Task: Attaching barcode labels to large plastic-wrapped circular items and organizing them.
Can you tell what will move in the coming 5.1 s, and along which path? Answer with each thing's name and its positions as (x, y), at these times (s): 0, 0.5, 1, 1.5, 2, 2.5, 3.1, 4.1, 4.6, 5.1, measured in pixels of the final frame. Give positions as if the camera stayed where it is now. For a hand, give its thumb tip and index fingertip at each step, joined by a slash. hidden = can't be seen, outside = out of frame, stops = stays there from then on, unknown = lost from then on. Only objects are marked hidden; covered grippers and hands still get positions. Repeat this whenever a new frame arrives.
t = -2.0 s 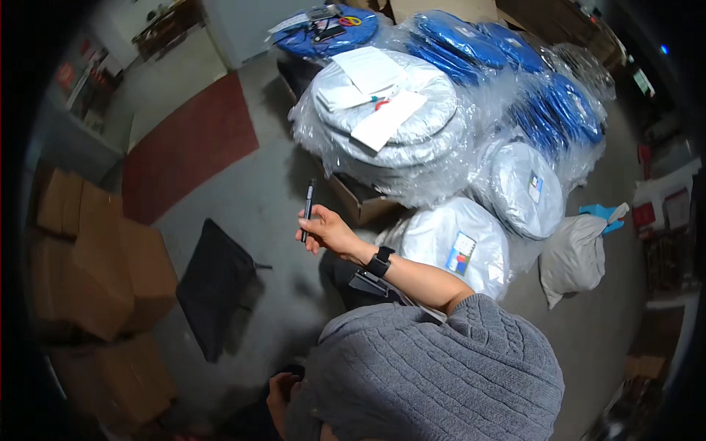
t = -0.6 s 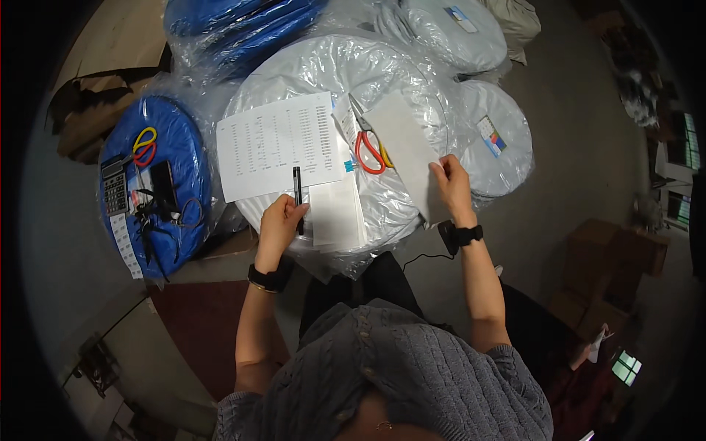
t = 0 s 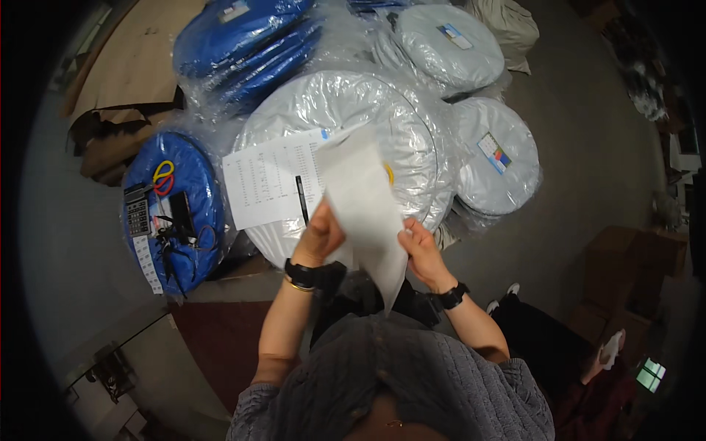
warning label sheet: (364, 209) (413, 280) (420, 310) (423, 319) (441, 329) (453, 313) (470, 311) (405, 244) (423, 366) (445, 380)
left hand: (315, 223)/(360, 167) (380, 326)/(431, 220) (390, 332)/(432, 237) (395, 346)/(441, 253) (419, 364)/(462, 263) (430, 363)/(476, 260) (201, 252)/(282, 72) (280, 174)/(184, 140) (418, 345)/(410, 328) (441, 357)/(434, 345)
right hand: (400, 232)/(399, 227) (475, 244)/(490, 224) (474, 285)/(482, 301) (490, 300)/(505, 311) (499, 310)/(517, 320) (509, 297)/(516, 305) (555, 321)/(562, 323) (466, 260)/(456, 250) (453, 344)/(449, 329) (455, 354)/(454, 342)

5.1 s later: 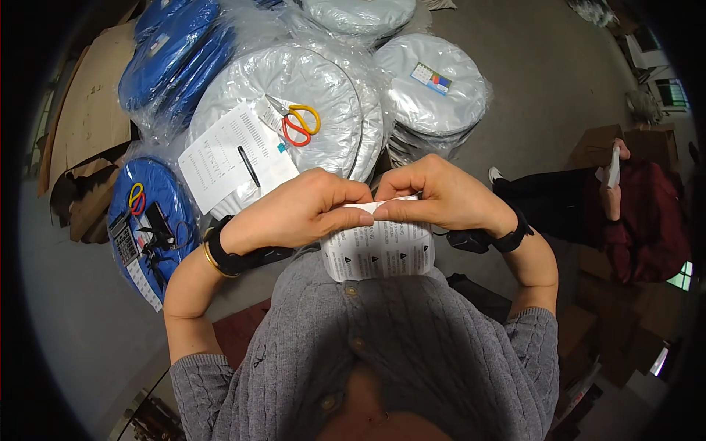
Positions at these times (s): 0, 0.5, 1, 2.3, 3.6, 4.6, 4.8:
warning label sheet: (375, 245) (380, 255) (372, 249) (241, 146) (278, 135) (278, 135) hidden
warning label strip: hidden hidden hidden (472, 172) (460, 151) (585, 151) (589, 123)
left hand: (369, 225)/(363, 218) (383, 225)/(370, 231) (378, 222)/(366, 227) (261, 93)/(248, 95) (366, 140)/(368, 136) (566, 109)/(561, 109) (552, 83)/(549, 84)
right hand: (382, 215)/(386, 210) (396, 232)/(398, 226) (395, 226)/(391, 220) (499, 152)/(494, 159) (501, 176)/(495, 170) (590, 195)/(589, 199) (589, 161)/(588, 164)

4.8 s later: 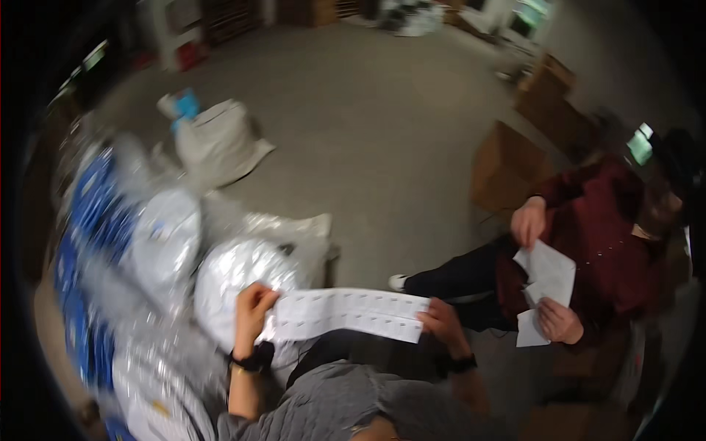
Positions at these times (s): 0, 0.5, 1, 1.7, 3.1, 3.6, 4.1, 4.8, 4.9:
warning label strip: (349, 313) (348, 165) (349, 77) (246, 88) (213, 125) stops
left hand: (277, 292)/(274, 298) (278, 170)/(276, 174) (282, 103)/(280, 106) (209, 125)/(210, 127) (322, 105)/(324, 105) (339, 116)/(340, 117) (409, 166)/(409, 165) (409, 373)/(409, 372) (399, 404)/(399, 403)
right hand: (419, 314)/(421, 315) (397, 184)/(396, 189) (383, 82)/(382, 84) (260, 90)/(259, 90) (206, 163)/(208, 168) (198, 198)/(195, 204) (263, 245)/(254, 256) (272, 262)/(267, 253) (275, 282)/(272, 274)

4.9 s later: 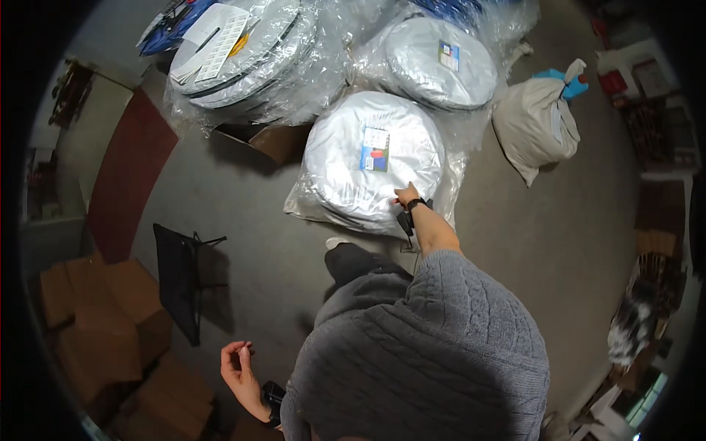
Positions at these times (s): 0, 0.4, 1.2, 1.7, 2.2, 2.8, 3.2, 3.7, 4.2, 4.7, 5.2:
warning label sheet: (222, 47) (222, 47) (219, 42) (220, 21) (214, 10) outside stops
stack of white label sheets: (188, 66) (188, 66) (188, 66) (188, 66) (206, 55) (193, 65) (194, 37) (170, 39) (155, 16) (137, 12) (142, 20)
blue binder clip: hidden hidden hidden (223, 44) (223, 44) (208, 64) (194, 54) (216, 55) (204, 39) stops
left hand: (242, 348)/(243, 346) (148, 280)/(149, 278) (127, 127)/(129, 128) (192, 79)/(191, 76) (193, 78)/(197, 79) (187, 82)/(198, 88) (187, 59)/(205, 55) (167, 56)/(177, 49) (149, 28)/(170, 29) (128, 41)/(159, 36) (136, 72)/(162, 60)
right hand: (394, 191)/(404, 187) (331, 182)/(333, 187) (223, 66)/(252, 48) (253, 64)/(259, 64) (250, 61)/(258, 62) (195, 87)/(203, 84) (196, 66)/(202, 65) (214, 60)/(226, 56) (160, 52)/(165, 51) (164, 8)/outside (130, 38)/(130, 32)

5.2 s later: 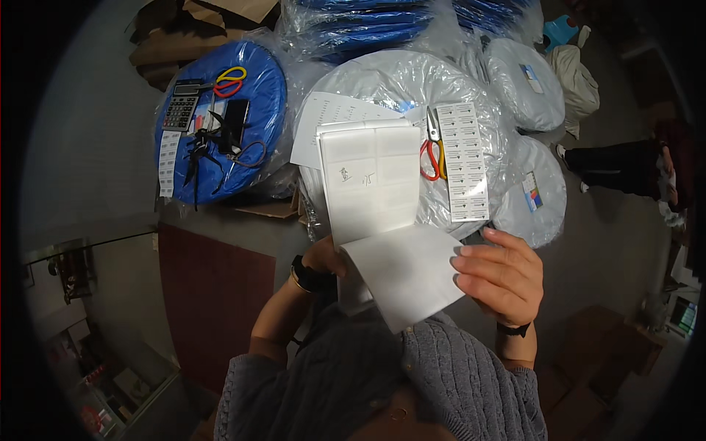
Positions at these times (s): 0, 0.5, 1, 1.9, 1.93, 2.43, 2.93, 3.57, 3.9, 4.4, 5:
stack of white label sheets: (375, 209) (406, 227) (401, 225) (410, 230) (410, 230) (399, 235) (319, 215) (350, 204) (357, 206) (353, 215) (354, 212)
blue binder clip: (416, 175) (416, 175) (416, 175) (416, 175) (416, 175) (416, 175) (416, 175) (416, 175) (417, 173) (399, 186) (374, 205)
folded barcode label sheet: hidden hidden (401, 190) (438, 241) (437, 241) (442, 211) (523, 101) (465, 128) stops
left hand: (350, 282)/(378, 236) (343, 304)/(393, 264) (342, 301)/(391, 260) (345, 304)/(392, 258) (344, 304)/(392, 258) (344, 292)/(389, 251) (273, 245)/(348, 191) (323, 190)/(345, 183) (349, 218)/(351, 204) (349, 220)/(355, 210) (350, 217)/(357, 205)
right hand: (460, 280)/(460, 272) (449, 239)/(463, 185) (464, 253)/(474, 221) (455, 247)/(466, 217) (453, 252)/(462, 224) (467, 215)/(463, 202) (555, 139)/(547, 140) (367, 240)/(370, 240) (414, 181)/(421, 172) (373, 211)/(376, 215) (380, 201)/(382, 209)

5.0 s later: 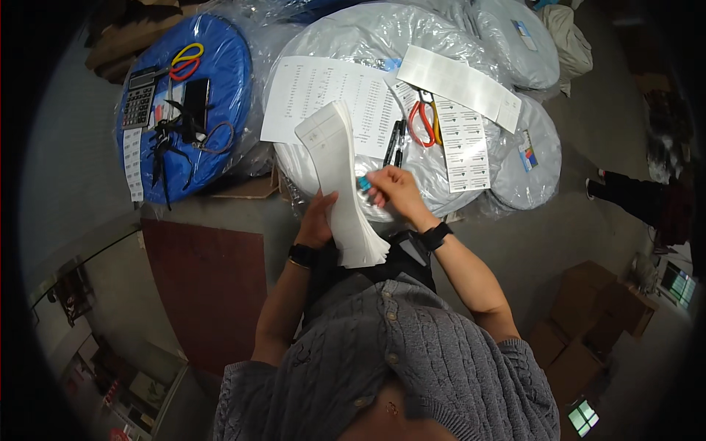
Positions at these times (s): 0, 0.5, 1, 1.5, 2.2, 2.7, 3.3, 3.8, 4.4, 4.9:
stack of white label sheets: (341, 187) (345, 181) (346, 180) (346, 186) (341, 128) (345, 118) (345, 118) (345, 118) (345, 118) hidden
blue binder clip: (364, 183) (363, 166) (370, 167) (362, 171) (365, 117) (363, 118) (363, 118) (363, 118) hidden hidden
folded barcode label sheet: (459, 87) (459, 87) (459, 87) (459, 87) (459, 89) (451, 202) (544, 277) (559, 311) (581, 323) (600, 302)
left hand: (336, 195)/(343, 180) (339, 185)/(347, 173) (344, 186)/(346, 171) (343, 198)/(340, 178) (332, 169)/(307, 135) (420, 150)/(434, 146) (526, 266)/(532, 246) (566, 322)/(568, 314) (580, 324)/(579, 321) (600, 303)/(600, 299)
right hand: (370, 175)/(372, 183) (375, 157)/(374, 168) (379, 155)/(382, 169) (363, 219)/(362, 204) (510, 121)/(512, 127) (479, 269)/(478, 262) (570, 293)/(566, 287) (563, 335)/(586, 326) (592, 344)/(584, 342) (610, 321)/(608, 317)

